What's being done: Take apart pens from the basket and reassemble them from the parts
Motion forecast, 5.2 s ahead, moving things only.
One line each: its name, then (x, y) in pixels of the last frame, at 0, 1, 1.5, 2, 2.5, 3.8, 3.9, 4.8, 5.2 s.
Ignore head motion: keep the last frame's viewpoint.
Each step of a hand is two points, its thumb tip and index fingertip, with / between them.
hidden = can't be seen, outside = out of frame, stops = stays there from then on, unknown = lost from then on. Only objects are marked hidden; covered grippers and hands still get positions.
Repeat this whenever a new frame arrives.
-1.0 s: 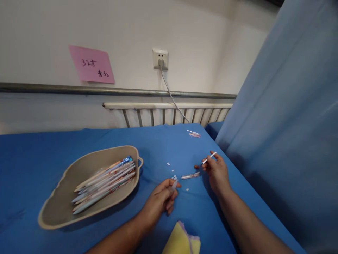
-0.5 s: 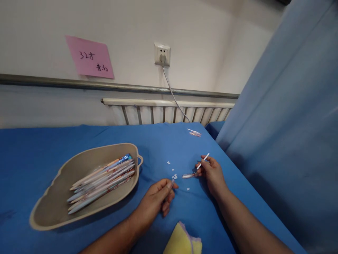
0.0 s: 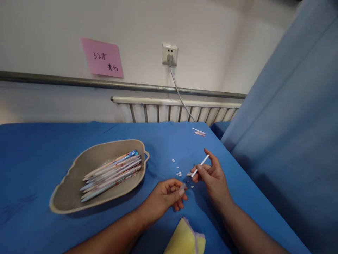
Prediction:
white pen refill: (200, 167) (183, 187) (180, 188) (177, 179) (178, 181) hidden hidden hidden hidden
grey pen front barrel: (182, 188) (177, 199) (174, 199) (170, 194) (171, 195) (173, 200) (173, 201) (175, 191) (173, 187)
red and white patterned pen rear barrel: (192, 174) hidden hidden (193, 173) (192, 176) (187, 181) (188, 182) (196, 185) (194, 184)
left hand: (188, 191)/(185, 193) (183, 188)/(187, 193) (184, 188)/(185, 188) (181, 181)/(179, 187) (182, 182)/(180, 188) (181, 182)/(187, 191) (181, 183)/(186, 192) (182, 194)/(182, 197) (180, 191)/(181, 190)
right hand: (198, 164)/(205, 150) (187, 175)/(183, 176) (184, 178)/(180, 181) (198, 168)/(195, 167) (194, 175)/(193, 177) (188, 181)/(189, 175) (187, 183)/(189, 180) (190, 189)/(191, 188) (191, 187)/(191, 187)

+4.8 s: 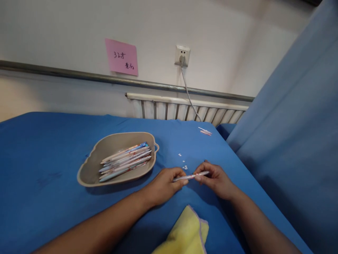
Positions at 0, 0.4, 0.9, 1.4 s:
grey pen front barrel: (181, 179) (179, 175) (177, 172) (176, 167)
left hand: (188, 182)/(187, 185) (186, 179)/(187, 178) (185, 174)/(185, 173) (184, 168)/(181, 172)

